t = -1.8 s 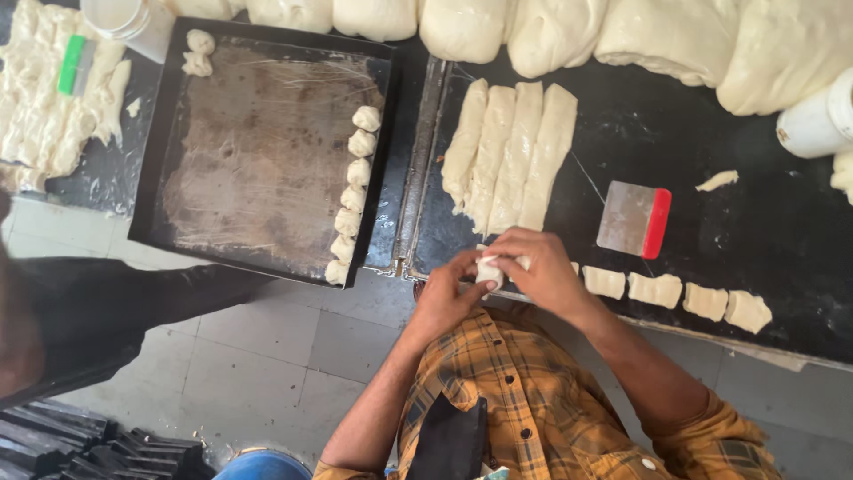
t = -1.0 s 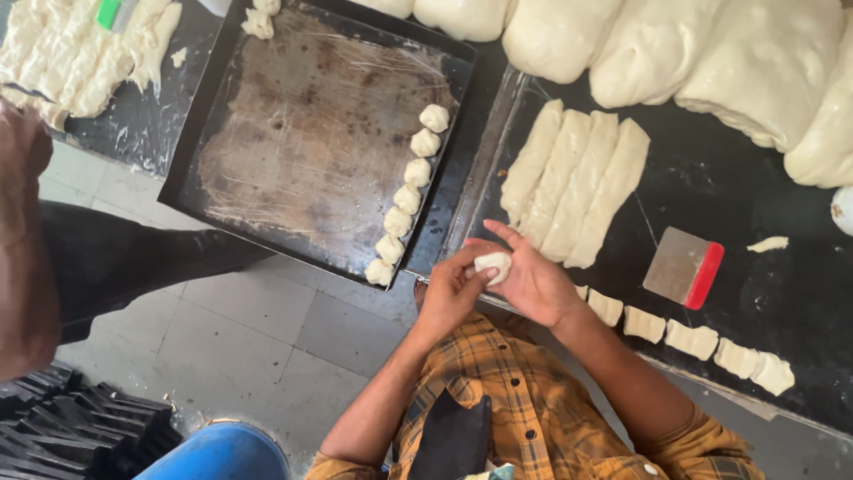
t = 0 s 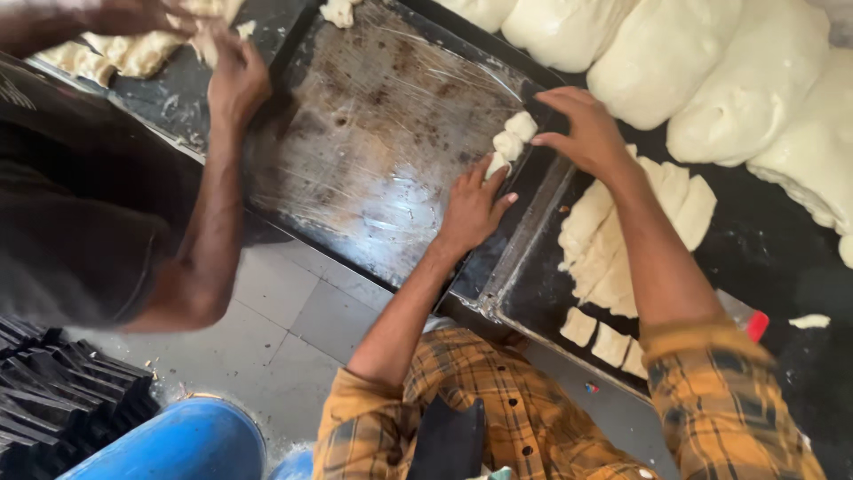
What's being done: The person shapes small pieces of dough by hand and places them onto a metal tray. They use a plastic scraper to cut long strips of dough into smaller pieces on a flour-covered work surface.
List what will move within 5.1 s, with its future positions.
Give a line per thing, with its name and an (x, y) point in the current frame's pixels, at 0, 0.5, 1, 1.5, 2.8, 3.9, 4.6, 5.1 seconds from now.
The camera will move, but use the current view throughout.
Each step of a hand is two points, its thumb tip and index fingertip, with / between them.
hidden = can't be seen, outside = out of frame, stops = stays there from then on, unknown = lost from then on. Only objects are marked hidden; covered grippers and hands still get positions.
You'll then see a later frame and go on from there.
small dough piece: (578, 327) (578, 328) (620, 348) (639, 354) (642, 371) (552, 329) (591, 328) (617, 329)
long dough strip: (692, 219) (692, 219) (692, 219) (692, 219) (692, 219) (674, 239) stops
thin dough scrap: (809, 321) (809, 321) (809, 321) (761, 322) hidden hidden hidden hidden
left hand: (512, 194)/(502, 164) (536, 281)/(541, 256) (583, 339)/(587, 329) (598, 342)/(598, 322) (598, 343)/(618, 334) (538, 322)/(542, 303) (575, 331)/(578, 313) (598, 330)/(605, 315)
right hand: (536, 143)/(542, 98) (560, 335)/(570, 325) (641, 360)/(647, 342) (763, 317)/(766, 309) (606, 359)/(625, 352) (675, 297)/(683, 283) (653, 324)/(656, 319) (652, 335)/(651, 329)

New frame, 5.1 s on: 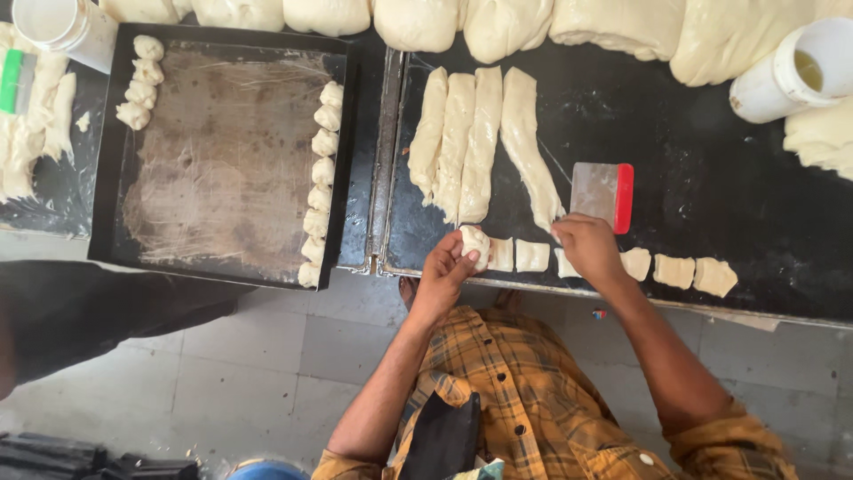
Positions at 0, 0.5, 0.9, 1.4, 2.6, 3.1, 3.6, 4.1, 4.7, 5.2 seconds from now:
small dough piece: (473, 245) (481, 253) (478, 273) (465, 260) (359, 80) (348, 82) stops
small dough piece: (500, 255) (500, 255) (500, 255) (500, 255) (500, 255) (500, 255) (505, 267) (480, 277) (464, 257) (471, 269)
left hand: (475, 255)/(480, 239) (470, 259)/(485, 236) (477, 276)/(464, 228) (458, 262)/(471, 239) (306, 275)/(310, 257) (351, 248)/(362, 234) (482, 267)/(481, 253) (484, 276)/(483, 258) (467, 251)/(468, 238) (467, 275)/(478, 238)
right hand: (555, 237)/(554, 232) (482, 261)/(482, 244) (478, 256)/(465, 248) (466, 289)/(462, 274) (363, 82)/(358, 71) (480, 162)/(481, 157) (507, 278)/(512, 263) (554, 233)/(552, 226) (584, 241)/(575, 232) (483, 277)/(481, 261)

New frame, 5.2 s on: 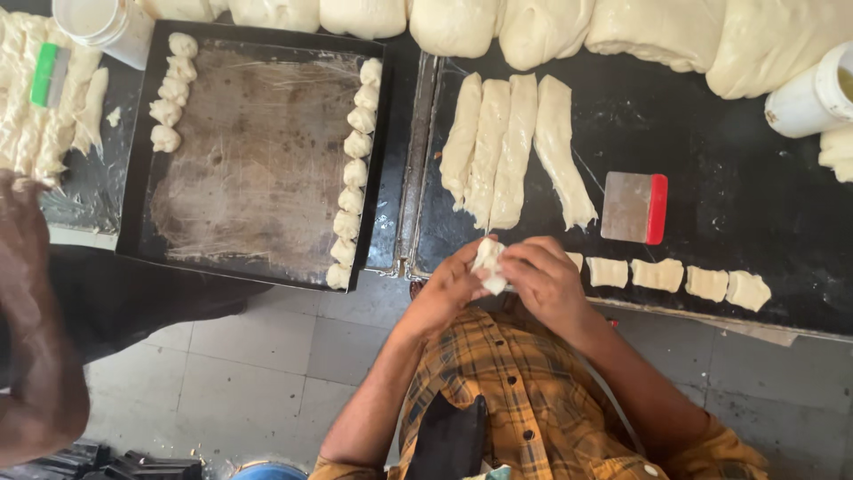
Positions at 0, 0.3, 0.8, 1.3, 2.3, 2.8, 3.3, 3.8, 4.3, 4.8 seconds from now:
small dough piece: (490, 265) (498, 279) (502, 274) (478, 266) (391, 268) (338, 284) (330, 266) stops
small dough piece: (574, 261) (574, 261) (574, 261) (574, 261) (574, 261) (574, 261) (574, 261) (564, 280) (519, 245) (498, 235)
long dough strip: (556, 151) (556, 151) (556, 151) (556, 151) (556, 151) (556, 151) (556, 151) (556, 151) (573, 145) (582, 155)
left hand: (484, 272)/(496, 236) (493, 282)/(489, 232) (488, 280)/(508, 257) (477, 279)/(467, 244) (371, 275)/(373, 250) (280, 332)/(264, 325) (403, 255)/(397, 240) (540, 279)/(540, 268) (514, 254)/(520, 231) (497, 234)/(504, 223)
right hand: (501, 275)/(501, 258) (500, 263)/(490, 251) (502, 285)/(516, 231) (480, 258)/(477, 243) (400, 270)/(379, 253) (340, 289)/(323, 279) (550, 223)/(553, 209) (561, 281)/(570, 272) (574, 228)/(572, 216) (558, 258)/(556, 246)

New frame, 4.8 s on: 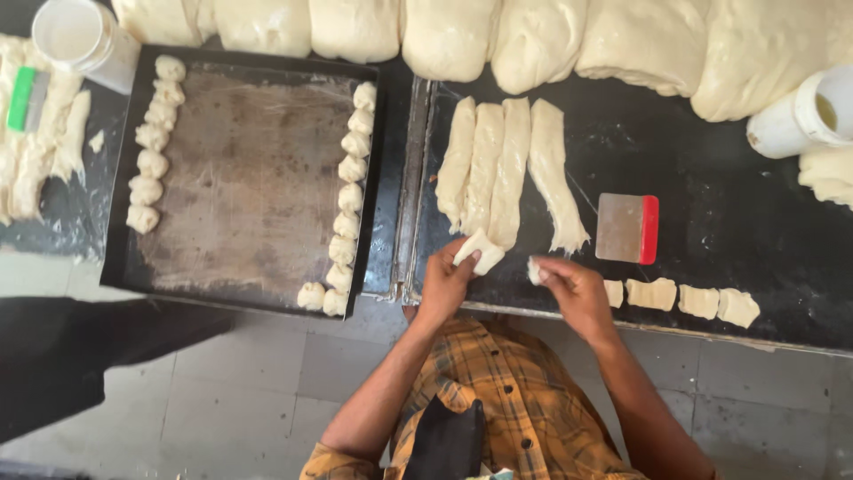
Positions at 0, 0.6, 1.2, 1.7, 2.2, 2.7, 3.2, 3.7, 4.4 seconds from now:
small dough piece: (480, 252) (516, 286) (526, 301) (518, 290) (514, 258) (506, 247) (501, 252) (482, 275) (340, 266)
left hand: (479, 251)/(485, 239) (515, 291)/(519, 273) (515, 304)/(534, 282) (517, 304)/(507, 272) (505, 252)/(509, 235) (508, 245)/(506, 232) (485, 239)/(500, 227) (478, 278)/(478, 244) (307, 351)/(314, 328)
right hand: (541, 272)/(538, 259) (531, 274)/(521, 256) (527, 296)/(524, 247) (525, 282)/(521, 269) (511, 313)/(521, 268) (523, 287)/(522, 278) (541, 286)/(539, 254) (481, 265)/(462, 227) (349, 265)/(335, 258)

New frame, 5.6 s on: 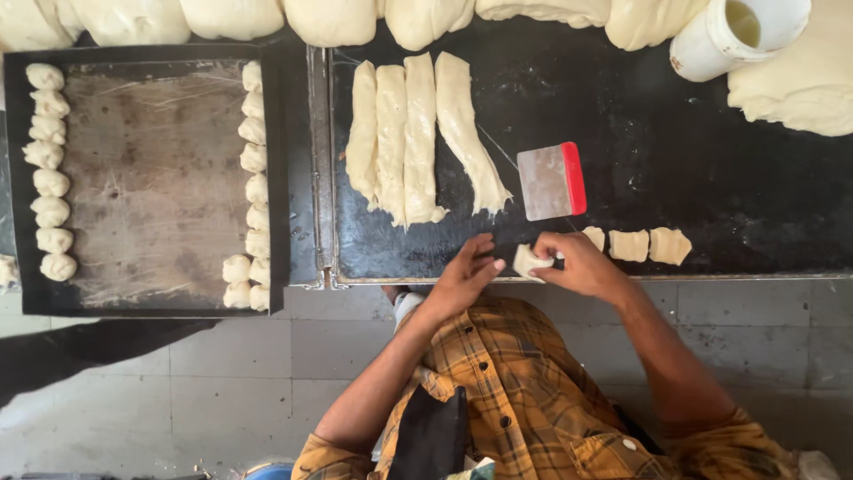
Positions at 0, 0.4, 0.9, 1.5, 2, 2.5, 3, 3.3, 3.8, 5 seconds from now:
small dough piece: (530, 261) (453, 259) (401, 264) (408, 238) (405, 249) (400, 262) (412, 279) (407, 258) (400, 259) (275, 250)
left hand: (498, 263)/(496, 243) (451, 258)/(452, 247) (416, 266)/(409, 249) (418, 234)/(417, 219) (417, 244)/(426, 225) (415, 255)/(407, 225) (413, 280)/(425, 250) (413, 268)/(409, 243) (397, 258)/(408, 233) (238, 331)/(243, 312)
right hand: (534, 275)/(545, 260) (505, 224)/(506, 208) (504, 216)/(499, 200) (505, 227)/(502, 219) (425, 251)/(418, 243) (421, 259)/(407, 249) (416, 270)/(398, 215) (436, 246)/(420, 230) (421, 282)/(403, 258) (277, 258)/(260, 250)

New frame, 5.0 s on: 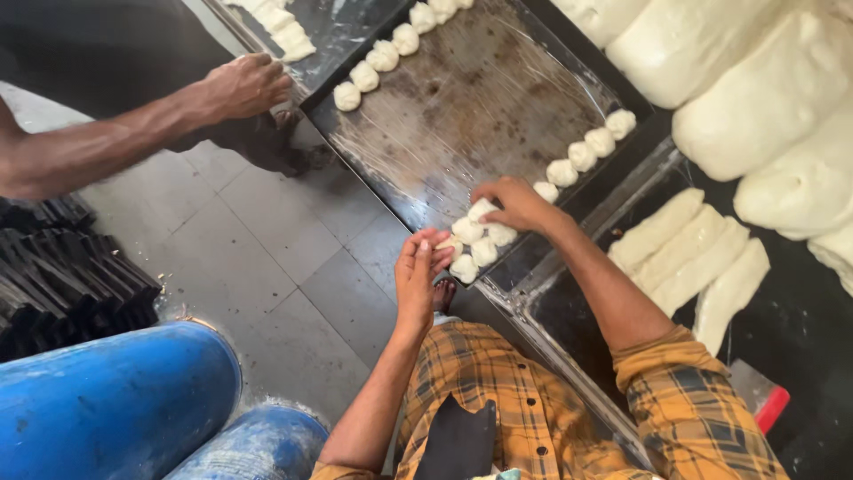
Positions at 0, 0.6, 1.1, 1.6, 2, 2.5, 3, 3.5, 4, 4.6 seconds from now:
small dough piece: (484, 211) (506, 208) stops
small dough piece: (777, 479) (777, 479) outside (747, 461) (717, 423) (742, 421) (732, 412) (761, 414) (667, 346) (522, 208)
left hand: (423, 241)/(433, 230) (554, 261)/(563, 267) (667, 390)/(666, 399) (669, 424)/(673, 422) (647, 383)/(654, 384) (649, 398)/(668, 392) (645, 377)/(656, 364) (652, 358)/(664, 350) (592, 305)/(609, 294) (452, 263)/(457, 254)
right hand: (481, 218)/(474, 198) (662, 338)/(675, 318) (704, 476)/(719, 467) (688, 442)/(715, 420) (659, 407)/(668, 388) (682, 410)/(665, 361) (664, 383)/(675, 370) (657, 389)/(694, 373) (607, 332)/(602, 298) (506, 216)/(502, 200)

